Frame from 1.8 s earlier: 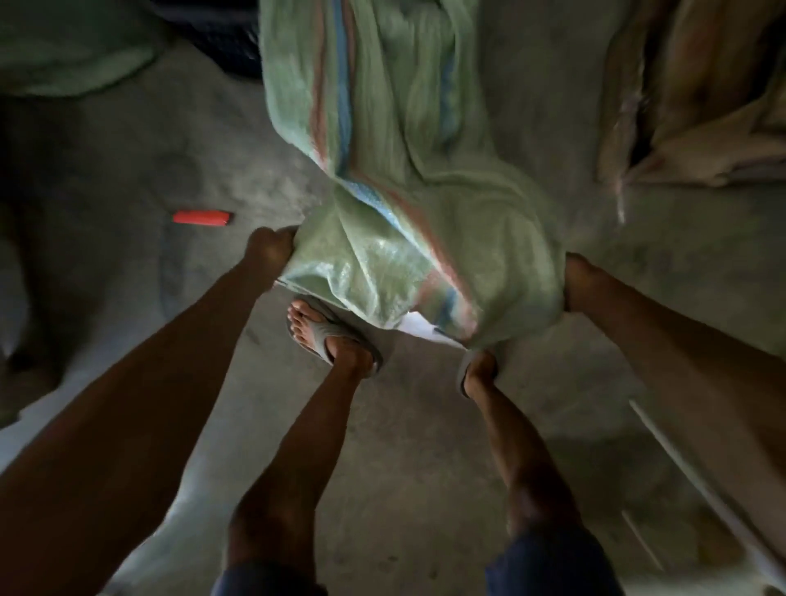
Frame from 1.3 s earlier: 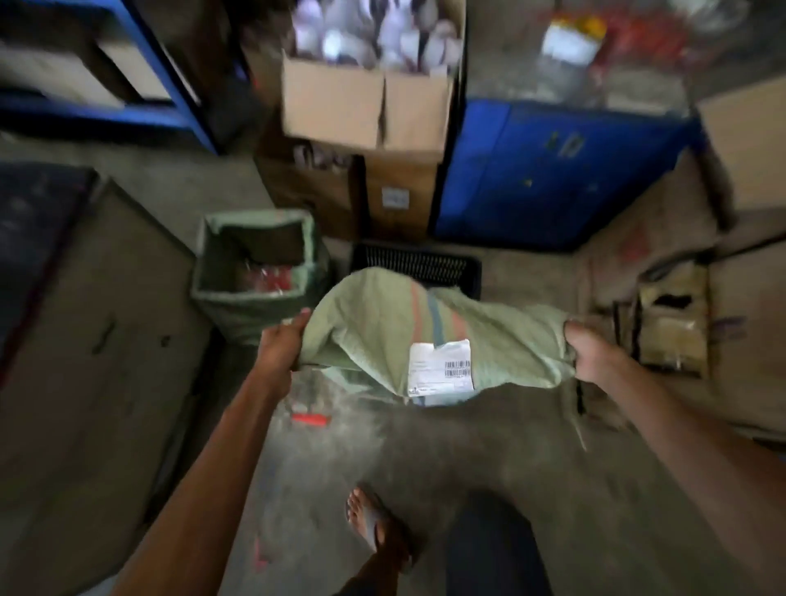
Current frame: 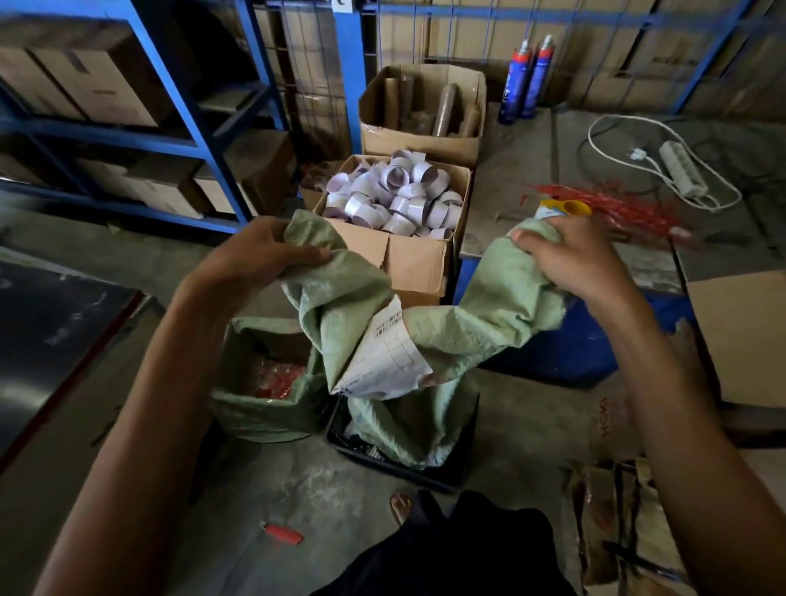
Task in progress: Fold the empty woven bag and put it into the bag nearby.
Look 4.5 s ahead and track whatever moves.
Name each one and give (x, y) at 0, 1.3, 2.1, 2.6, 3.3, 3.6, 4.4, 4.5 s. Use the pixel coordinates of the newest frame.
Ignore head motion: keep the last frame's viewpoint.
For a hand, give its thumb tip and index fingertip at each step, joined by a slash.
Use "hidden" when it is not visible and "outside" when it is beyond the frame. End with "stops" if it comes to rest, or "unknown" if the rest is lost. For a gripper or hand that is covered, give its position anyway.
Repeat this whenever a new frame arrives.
green woven bag with white label: (411, 344) (397, 333) (397, 311) (405, 303) (436, 301) (427, 280) (301, 225) (291, 226)
left hand: (334, 255)/(330, 250) (390, 243)/(401, 257) (336, 296)/(325, 229) (434, 337)/(401, 246) (435, 296)/(423, 215) (365, 279)/(319, 219) (400, 288)/(388, 275) (385, 271)/(384, 268)
right hand: (514, 227)/(518, 247) (436, 198)/(436, 201) (491, 286)/(492, 276) (461, 260)/(442, 230) (406, 320)/(428, 284) (427, 284)/(449, 262) (402, 299)/(453, 181) (410, 338)/(448, 214)

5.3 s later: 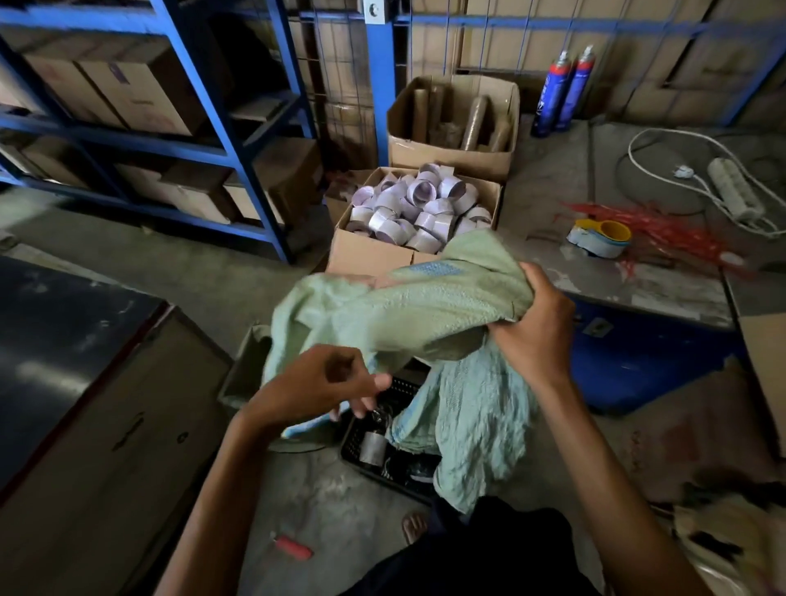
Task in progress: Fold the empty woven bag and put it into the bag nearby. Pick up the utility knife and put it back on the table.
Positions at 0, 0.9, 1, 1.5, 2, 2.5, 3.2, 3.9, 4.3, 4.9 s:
green woven bag with white label: (436, 338) (430, 333) (425, 328) (364, 360) (272, 446) (156, 497) (244, 368) (285, 374) stops
left hand: (395, 379)/(368, 390) (409, 297)/(372, 257) (397, 287)/(374, 258) (334, 317)/(280, 279) outside/(160, 411) (120, 539)/(74, 508) (233, 369)/(223, 381) (277, 376)/(250, 384) (237, 416)/(230, 419) (269, 593)/(244, 590)
right hand: (478, 310)/(501, 265) (474, 374)/(507, 235) (449, 410)/(490, 262) (380, 378)/(410, 314) (226, 441)/(246, 379) (93, 530)/(114, 437) (228, 362)/(238, 341) (282, 394)/(299, 362) (259, 422)/(263, 406) (278, 560)/(286, 542)

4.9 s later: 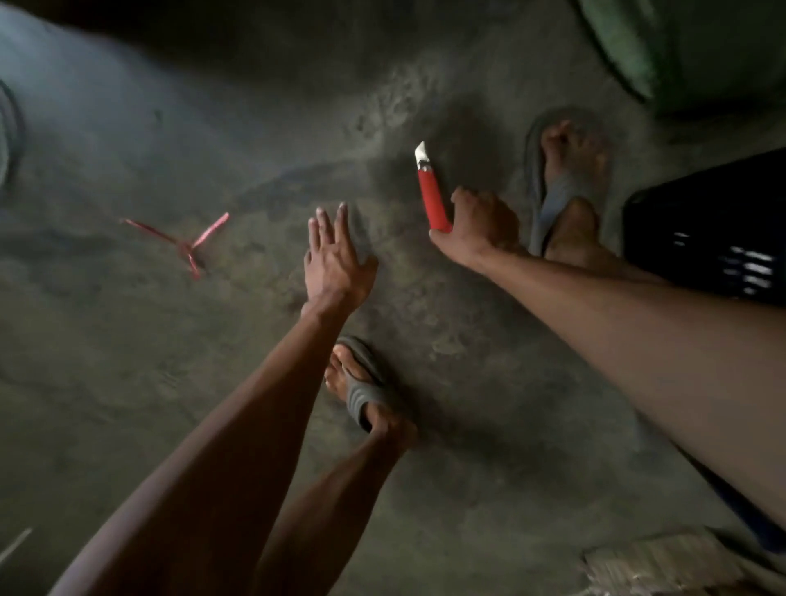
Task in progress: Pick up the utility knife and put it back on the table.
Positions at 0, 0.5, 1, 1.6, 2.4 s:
red utility knife: (431, 194) (440, 175) (461, 103) hidden hidden
left hand: (373, 256)/(336, 203) (386, 242)/(353, 196) (245, 284)/(173, 171) unknown
right hand: (425, 232)/(452, 212) (414, 209)/(442, 184) (407, 186)/(477, 112) unknown

